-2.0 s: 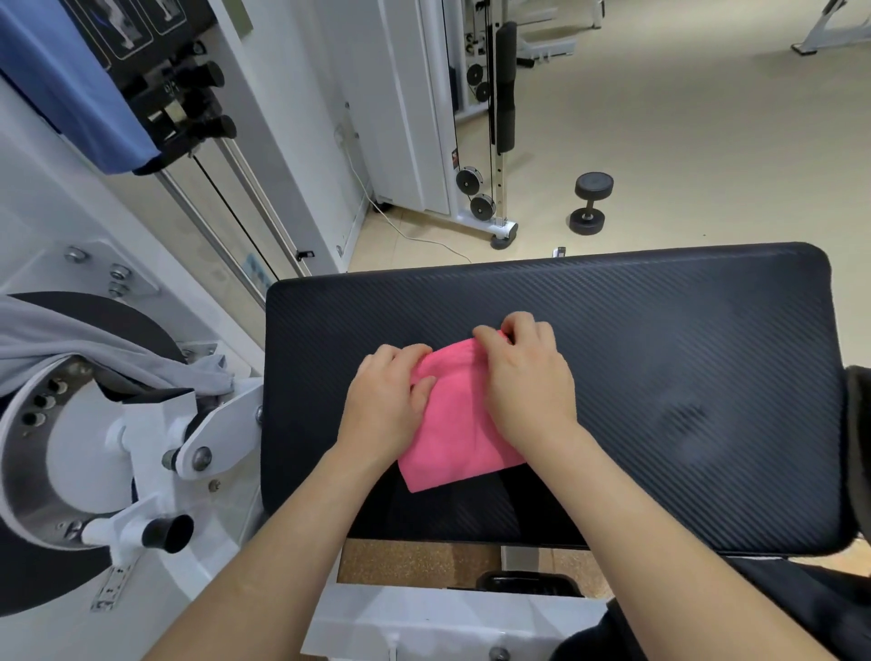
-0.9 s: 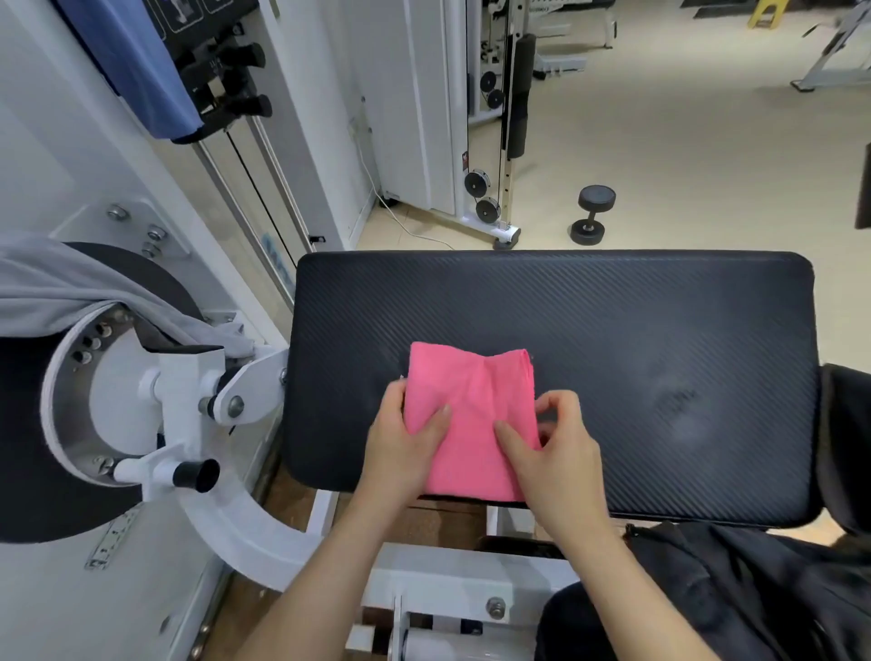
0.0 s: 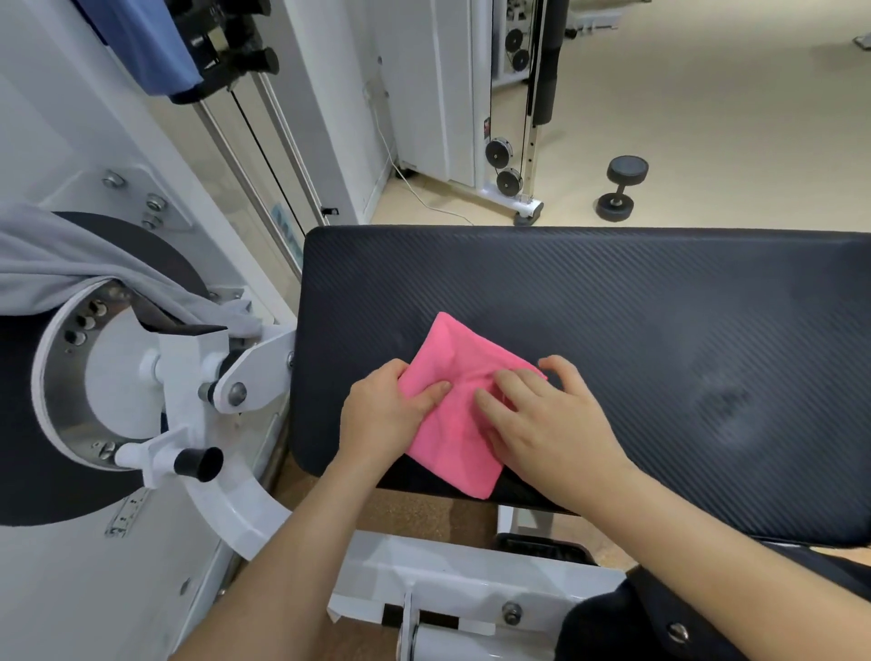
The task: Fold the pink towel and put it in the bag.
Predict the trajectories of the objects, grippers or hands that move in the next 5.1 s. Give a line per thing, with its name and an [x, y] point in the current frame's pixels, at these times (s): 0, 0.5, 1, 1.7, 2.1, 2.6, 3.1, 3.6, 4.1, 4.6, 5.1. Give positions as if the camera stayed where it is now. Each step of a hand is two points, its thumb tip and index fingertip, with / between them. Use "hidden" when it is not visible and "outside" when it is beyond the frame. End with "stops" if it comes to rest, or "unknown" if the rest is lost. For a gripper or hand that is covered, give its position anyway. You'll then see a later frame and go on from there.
pink towel: [465, 403] [458, 401] [492, 423] [488, 428] [492, 428] [468, 440] outside hidden hidden outside outside
black backpack: [708, 620] [708, 620] [708, 620] [708, 620] [708, 620] [708, 620] [708, 620] [708, 620] [708, 620] outside outside
left hand: [448, 377]/[420, 387] [424, 431]/[410, 424] [434, 455]/[469, 442] [490, 503]/[487, 439] [497, 460]/[449, 420] [482, 466]/[478, 452] outside unknown
right hand: [495, 408]/[497, 400] [486, 380]/[499, 371] [521, 384]/[501, 365] [507, 420]/[476, 355] [508, 428]/[492, 377] [480, 476]/[449, 449] outside unknown

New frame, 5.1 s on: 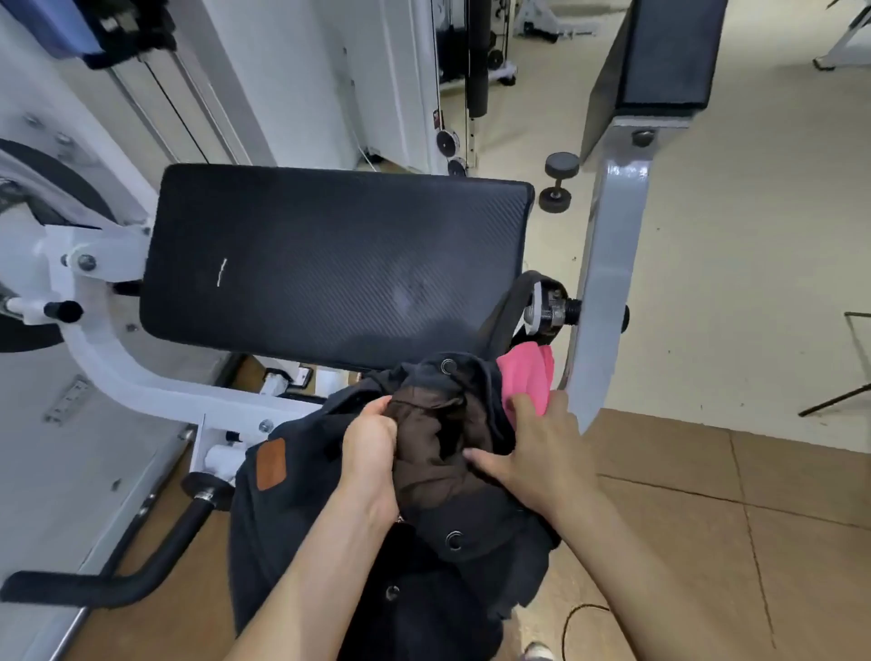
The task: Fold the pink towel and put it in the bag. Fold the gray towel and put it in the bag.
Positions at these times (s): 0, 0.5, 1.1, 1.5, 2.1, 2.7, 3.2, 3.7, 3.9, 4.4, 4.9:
pink towel: [528, 382] [541, 369] [446, 502] [453, 454] [447, 453] [440, 436] hidden hidden hidden hidden hidden
black backpack: [395, 518] [434, 536] [435, 532] [435, 538] [438, 533] [445, 539] [480, 537] [485, 523] [476, 524] [483, 504] [595, 489]
left hand: [404, 445]/[423, 402] [383, 426]/[352, 432] [407, 353]/[398, 395] [438, 368]/[416, 383] [439, 374]/[427, 391] [460, 385]/[440, 390] [502, 356]/[477, 377] [488, 379]/[498, 353] [496, 398]/[505, 367] [389, 534]/[338, 543] [480, 447]/[457, 432]
right hand: [466, 448]/[513, 416] [543, 420]/[564, 426] [504, 545]/[456, 542] [490, 470]/[488, 434] [498, 455]/[477, 445] [496, 477]/[470, 479] [614, 532]/[616, 530] [554, 465]/[557, 364] [505, 418]/[533, 337] [534, 398]/[501, 332] [565, 473]/[502, 474]

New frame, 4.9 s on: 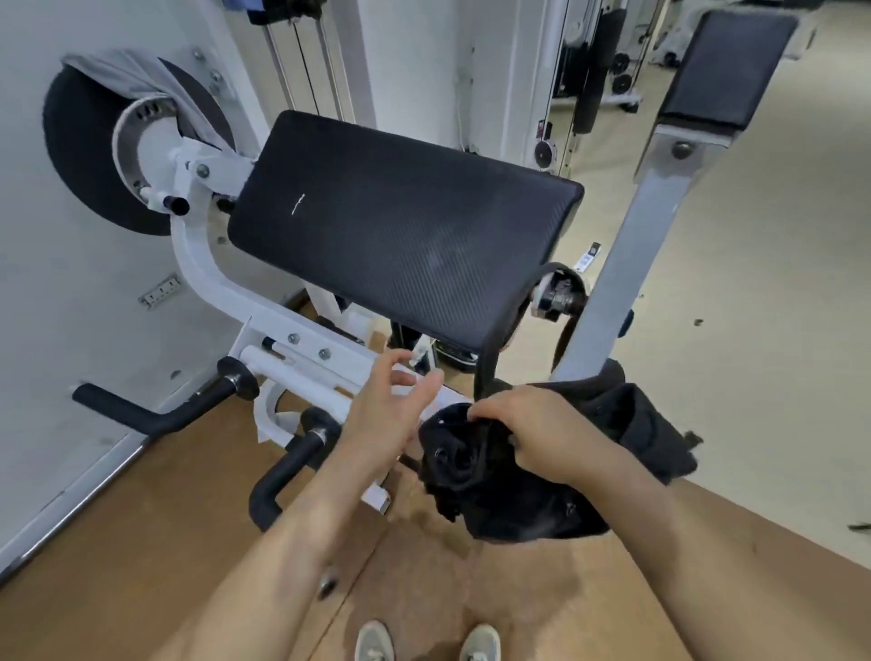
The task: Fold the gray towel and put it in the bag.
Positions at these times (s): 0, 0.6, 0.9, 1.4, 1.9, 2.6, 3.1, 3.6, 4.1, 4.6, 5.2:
black backpack: [544, 463] [466, 476] [464, 474] [460, 486] [410, 472] [409, 461] stops
gray towel: [147, 79] [147, 79] [147, 79] [147, 79] [147, 79] [147, 79] [147, 79] [147, 79] [140, 82] [152, 107] [59, 90]
left hand: [441, 375]/[430, 363] [439, 377]/[452, 377] [416, 421]/[411, 402] [361, 450]/[370, 442] [337, 424]/[350, 423] [48, 460]/[67, 453] outside outside [21, 29]/[47, 28] [55, 52]/[55, 49] outside
right hand: [515, 432]/[460, 415] [506, 478]/[532, 457] [534, 515]/[532, 467] [543, 529]/[539, 509] [441, 481]/[427, 481] [187, 425]/[160, 420] outside outside [51, 48]/[57, 15] [69, 10]/[53, 9] outside

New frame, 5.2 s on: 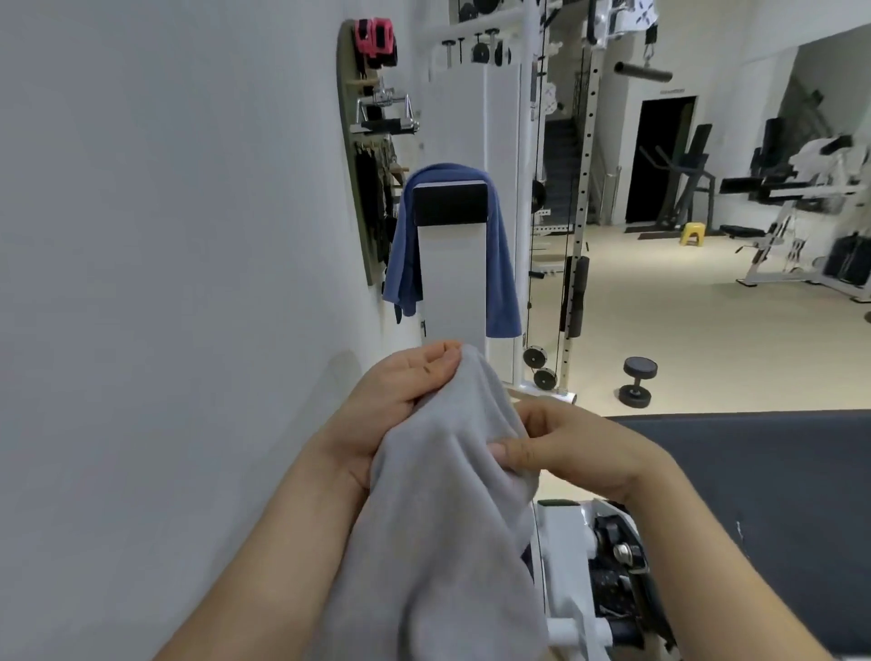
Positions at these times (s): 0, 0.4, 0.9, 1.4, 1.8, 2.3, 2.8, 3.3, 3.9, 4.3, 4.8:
gray towel: [442, 525] [581, 626] outside outside outside outside outside outside [842, 560] [842, 556] [850, 560]
left hand: [462, 349]/[475, 377] [510, 474]/[480, 482] outside unknown
right hand: [470, 458]/[461, 454] outside/[723, 522] outside unknown

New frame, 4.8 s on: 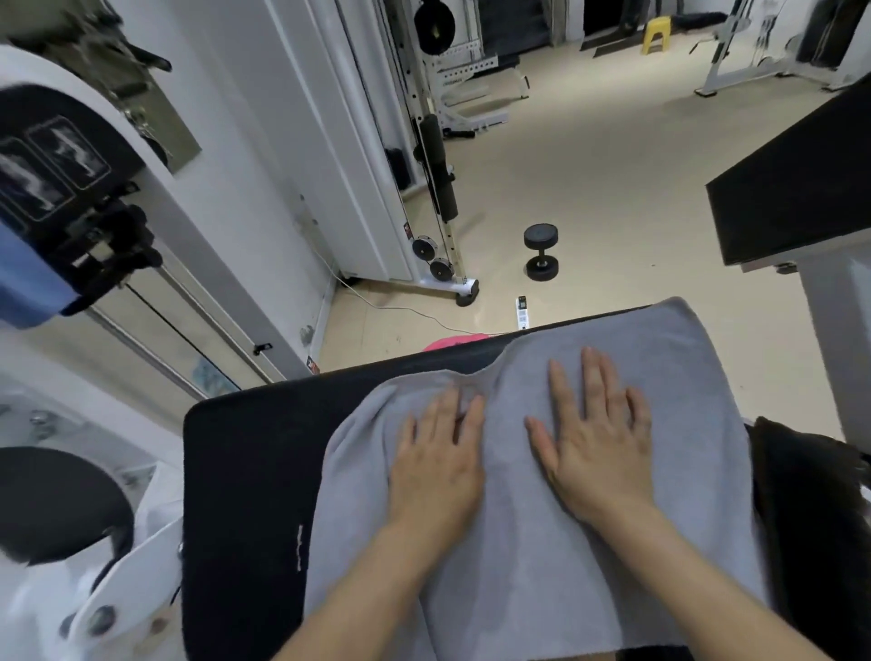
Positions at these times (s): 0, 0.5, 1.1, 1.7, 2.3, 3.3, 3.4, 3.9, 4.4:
gray towel: [531, 497] [504, 509] [494, 513] [478, 511] [452, 492] [349, 518] [346, 518] [331, 518] [335, 526]
left hand: [471, 458]/[470, 410] [322, 563]/[302, 542] [356, 573]/[365, 527] [293, 471]/[288, 483] [207, 411]/[208, 387] [190, 636]/[188, 630] [192, 636]/[187, 638] [176, 636]/[173, 641] outside
right hand: [536, 419]/[563, 369] [476, 433]/[480, 373] [358, 441]/[353, 429] [349, 456]/[348, 440] [355, 371]/[366, 358] [213, 407]/[220, 400] [209, 412]/[215, 401] [195, 407]/[185, 406] [190, 403]/[192, 388]

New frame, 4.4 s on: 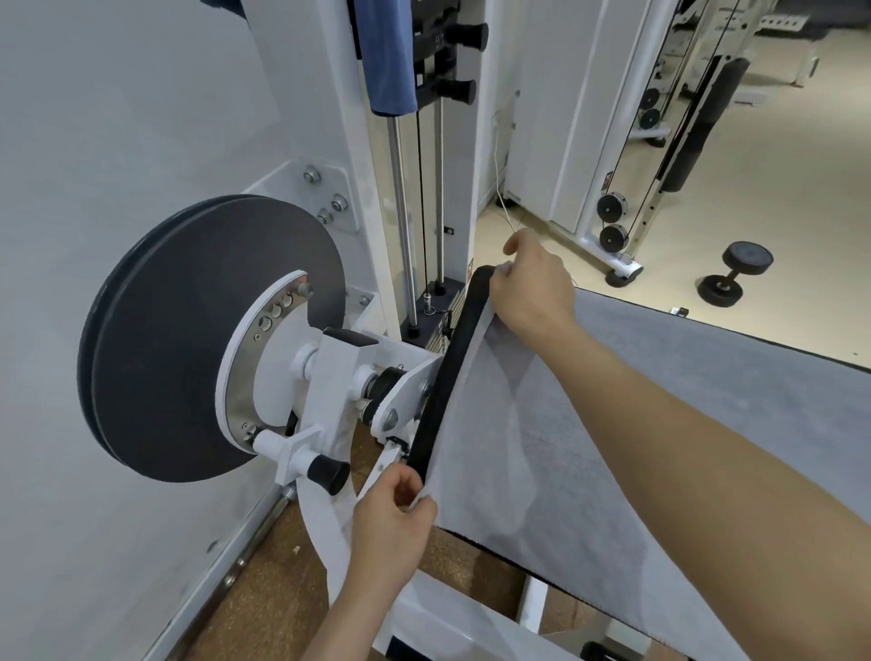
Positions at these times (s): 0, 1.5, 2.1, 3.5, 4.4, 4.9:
gray towel: [640, 470] outside outside outside outside outside
left hand: [428, 499]/[427, 497] outside outside outside [765, 404]/[789, 393] [623, 399]/[636, 412]
right hand: [510, 267]/[510, 253] outside outside outside outside unknown

